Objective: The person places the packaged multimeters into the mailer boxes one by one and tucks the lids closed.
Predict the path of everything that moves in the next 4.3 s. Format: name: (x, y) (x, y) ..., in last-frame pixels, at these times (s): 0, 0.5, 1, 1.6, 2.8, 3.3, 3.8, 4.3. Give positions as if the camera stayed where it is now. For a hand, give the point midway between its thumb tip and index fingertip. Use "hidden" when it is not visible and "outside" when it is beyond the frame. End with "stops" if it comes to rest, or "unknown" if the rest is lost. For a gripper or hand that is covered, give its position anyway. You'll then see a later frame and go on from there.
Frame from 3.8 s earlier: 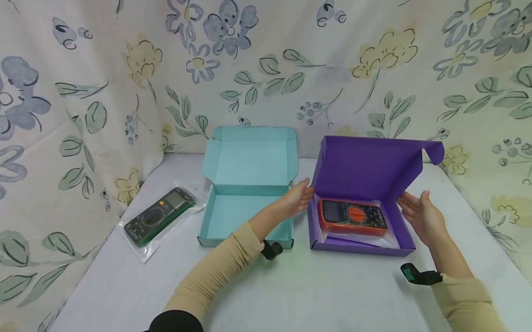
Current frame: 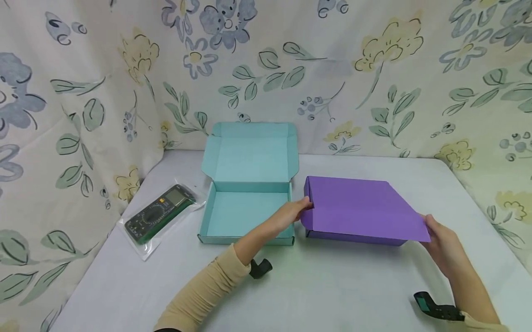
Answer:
left hand: (311, 201) (315, 202) (316, 214) (315, 220) (313, 229) (317, 232) (314, 220) (314, 222)

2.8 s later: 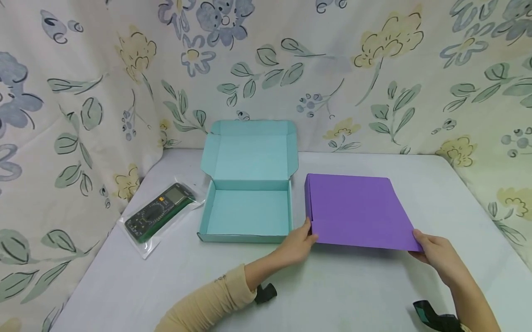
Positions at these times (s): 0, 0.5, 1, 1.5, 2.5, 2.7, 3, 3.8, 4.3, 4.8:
left hand: (313, 227) (317, 230) (314, 218) (313, 219) (311, 219) (310, 219) (309, 219) (309, 222) (314, 222) (313, 213)
right hand: (418, 235) (415, 235) (409, 224) (403, 224) (402, 225) (402, 225) (401, 225) (402, 225) (402, 222) (398, 214)

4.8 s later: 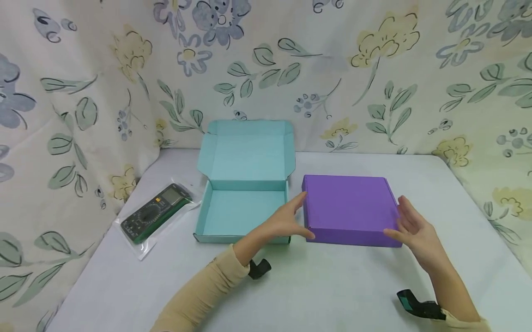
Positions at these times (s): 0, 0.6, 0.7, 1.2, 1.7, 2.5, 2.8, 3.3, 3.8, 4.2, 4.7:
left hand: (310, 213) (292, 209) (288, 209) (274, 212) (259, 213) (231, 214) (218, 213) (204, 216) (190, 219) (173, 222) (137, 221)
right hand: (394, 214) (344, 221) (338, 222) (313, 226) (294, 227) (283, 223) stops

